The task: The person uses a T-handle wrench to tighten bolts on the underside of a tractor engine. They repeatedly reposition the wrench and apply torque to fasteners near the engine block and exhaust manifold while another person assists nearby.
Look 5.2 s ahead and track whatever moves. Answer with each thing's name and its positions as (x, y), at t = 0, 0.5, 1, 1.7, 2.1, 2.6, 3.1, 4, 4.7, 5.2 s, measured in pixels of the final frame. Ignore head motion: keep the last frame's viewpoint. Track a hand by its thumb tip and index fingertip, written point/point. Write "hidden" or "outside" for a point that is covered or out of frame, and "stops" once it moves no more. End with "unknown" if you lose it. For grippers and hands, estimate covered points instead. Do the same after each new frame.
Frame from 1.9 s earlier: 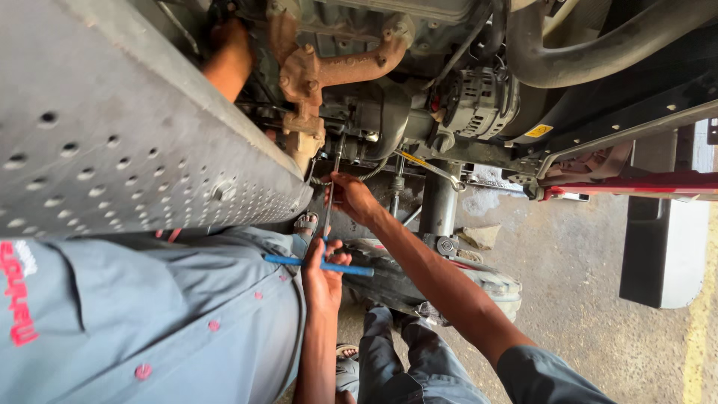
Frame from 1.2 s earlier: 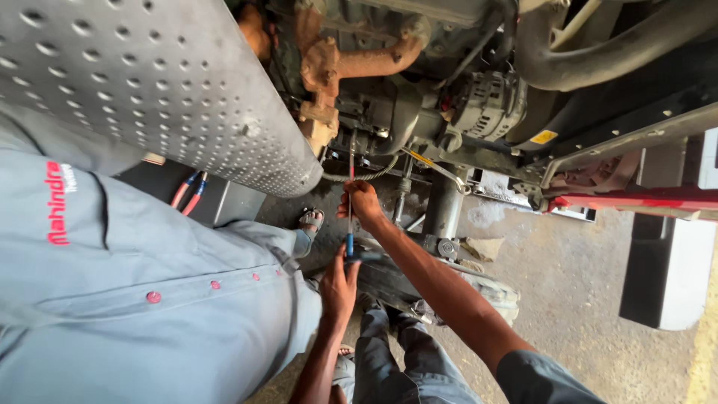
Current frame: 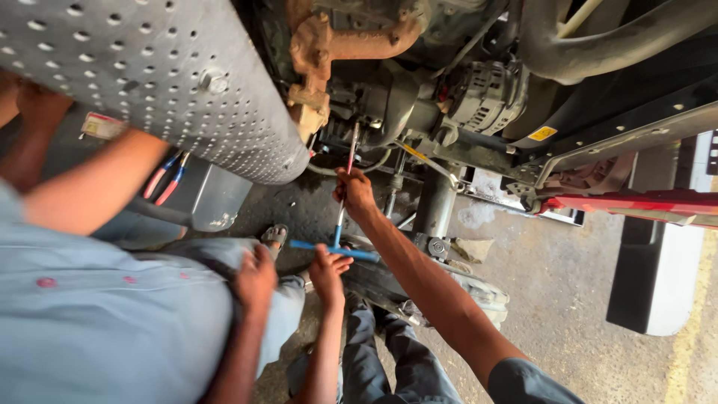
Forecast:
T-handle socket wrench with blue handle: (343, 200) (380, 221) (382, 218) (367, 196) (381, 206) (366, 215) (355, 203) (357, 197) (347, 189) (352, 186)
left hand: (328, 248)/(341, 253) (334, 199)/(332, 194) (337, 122)/(343, 126) (352, 121)/(351, 137) (346, 123)/(354, 146) (349, 124)/(346, 139) (356, 127)/(350, 103) (350, 137)/(351, 112) (348, 128)/(350, 102) (347, 136)/(355, 100)
right hand: (340, 170)/(338, 173) (375, 193)/(368, 196) (377, 198)/(368, 204) (364, 180)/(354, 184) (376, 186)/(367, 191) (360, 194)/(352, 199) (353, 183)/(343, 186) (354, 178)/(346, 182) (347, 169)/(336, 172) (352, 167)/(341, 170)

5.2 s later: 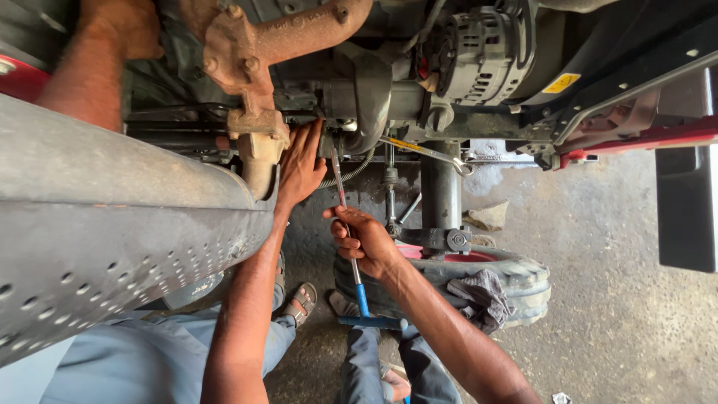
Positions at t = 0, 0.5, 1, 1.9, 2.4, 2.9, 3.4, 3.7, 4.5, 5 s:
T-handle socket wrench with blue handle: (349, 233) (350, 229) (344, 224) (342, 214) (339, 216) (342, 214) (341, 223) (336, 222) (339, 232) (339, 241)
left hand: (323, 162)/(320, 117) (334, 146)/(321, 113) (328, 145)/(323, 116) (323, 144)/(329, 125) (321, 151)/(327, 119) (314, 153)/(323, 120) (316, 150)/(322, 123) (313, 157)/(325, 124) (338, 299)/(347, 284) (339, 308)/(341, 292)
right hand: (342, 209)/(329, 217) (343, 205)/(329, 213) (340, 198)/(324, 204) (342, 186)/(321, 186) (336, 190)/(316, 194) (345, 187)/(329, 193) (342, 190)/(328, 200) (339, 189)/(326, 200) (330, 199)/(329, 211) (331, 208)/(326, 214)

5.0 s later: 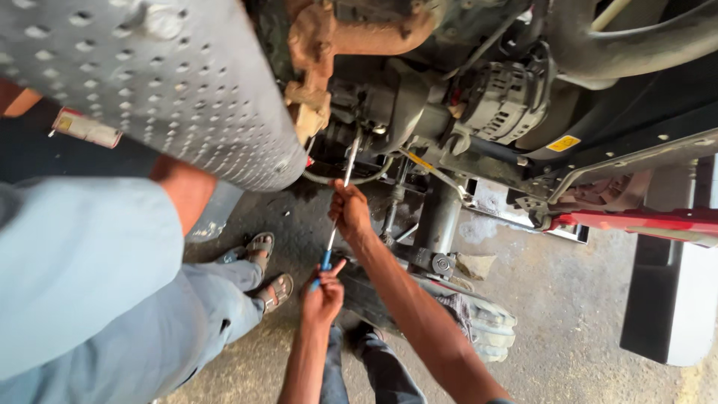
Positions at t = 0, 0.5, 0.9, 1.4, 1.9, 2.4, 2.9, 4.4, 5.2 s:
T-handle socket wrench with blue handle: (338, 215) (344, 216) (340, 214) (336, 219) (338, 217) (336, 211) (341, 211) (343, 197) (341, 211)
left hand: (320, 274)/(324, 265) (323, 273)/(339, 270) (319, 276)/(338, 278) (323, 292)/(321, 288) (315, 282)/(327, 285) (319, 276)/(327, 294) (307, 195)/(306, 187) (359, 140)/(359, 159) (362, 146)/(359, 163)
right hand: (339, 184)/(333, 188) (341, 183)/(336, 183) (338, 182)/(334, 181) (337, 181)/(332, 178) (338, 180)/(333, 179) (337, 174)/(335, 175) (342, 172)/(340, 173) (350, 163)/(341, 166) (327, 272)/(317, 255)

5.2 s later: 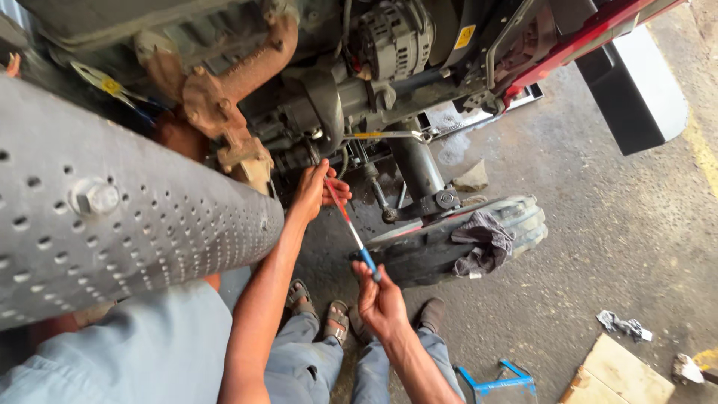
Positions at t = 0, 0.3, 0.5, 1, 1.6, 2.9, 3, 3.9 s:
T-handle socket wrench with blue handle: (348, 221) (348, 226) (349, 223) (346, 229) (347, 225) (339, 222) (339, 223) (328, 215)
left hand: (323, 160)/(332, 174) (321, 160)/(329, 174) (325, 163)/(332, 177) (324, 167)/(331, 180) (326, 171)/(333, 184) (320, 174)/(331, 185) (321, 177)/(333, 187) (322, 180)/(333, 191)
right hand: (375, 273)/(357, 268) (375, 278)/(366, 279) (384, 275)/(360, 286) (375, 285)/(368, 280) (387, 281)/(364, 286) (357, 283)/(361, 286) (368, 267)/(360, 281) (357, 242)/(357, 242)

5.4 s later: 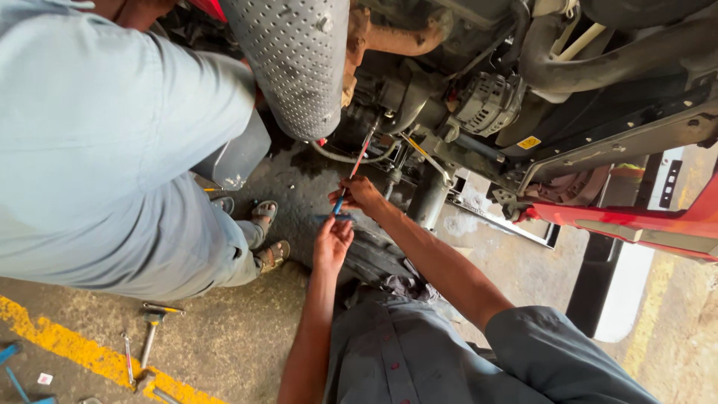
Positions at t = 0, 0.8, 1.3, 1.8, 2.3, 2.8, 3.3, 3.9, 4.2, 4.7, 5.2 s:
T-handle socket wrench with blue handle: (351, 176) (344, 172) (345, 182) (353, 177) (353, 181) (348, 179) (351, 181) (354, 178) (358, 173) (361, 162) (351, 151)
left hand: (329, 217)/(335, 219) (318, 200)/(330, 200) (335, 226)/(331, 220) (328, 226)/(325, 219) (330, 225)/(327, 211) (326, 225)/(328, 206) (332, 224)/(334, 208) (331, 225)/(327, 203) (343, 223)/(339, 207) (347, 212)/(352, 190) (341, 194)/(343, 178)
right hand: (346, 178)/(342, 184) (343, 165)/(339, 169) (347, 170)/(341, 177) (350, 169)/(345, 175) (349, 166)/(346, 172) (348, 162)/(344, 169) (351, 163)/(346, 171) (346, 167)/(343, 173) (350, 162)/(347, 168) (357, 151)/(355, 161) (348, 142)/(343, 149)

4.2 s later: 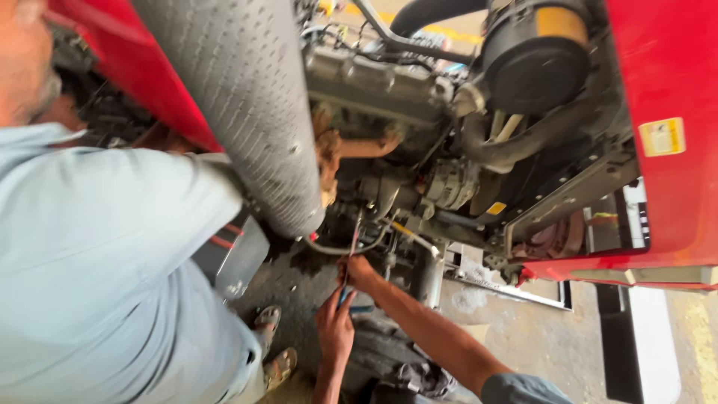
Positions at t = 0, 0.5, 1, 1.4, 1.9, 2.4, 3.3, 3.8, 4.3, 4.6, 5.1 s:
T-handle socket wrench with blue handle: (349, 267) (349, 257) (338, 250) stops
left hand: (344, 321)/(337, 305) (345, 309)/(347, 288) (336, 294)/(336, 278) (330, 308)/(328, 294) (313, 316)/(313, 308) (322, 322)/(313, 307) (331, 289)/(330, 267) (341, 300)/(339, 281) (332, 316)/(334, 299) (330, 295)/(328, 267) (338, 301)/(333, 280)
right hand: (339, 257)/(337, 264) (343, 245)/(343, 255) (333, 240)/(330, 247) (337, 244)/(332, 250) (336, 242)/(332, 247) (337, 242)/(332, 247) (336, 239)/(333, 244) stops

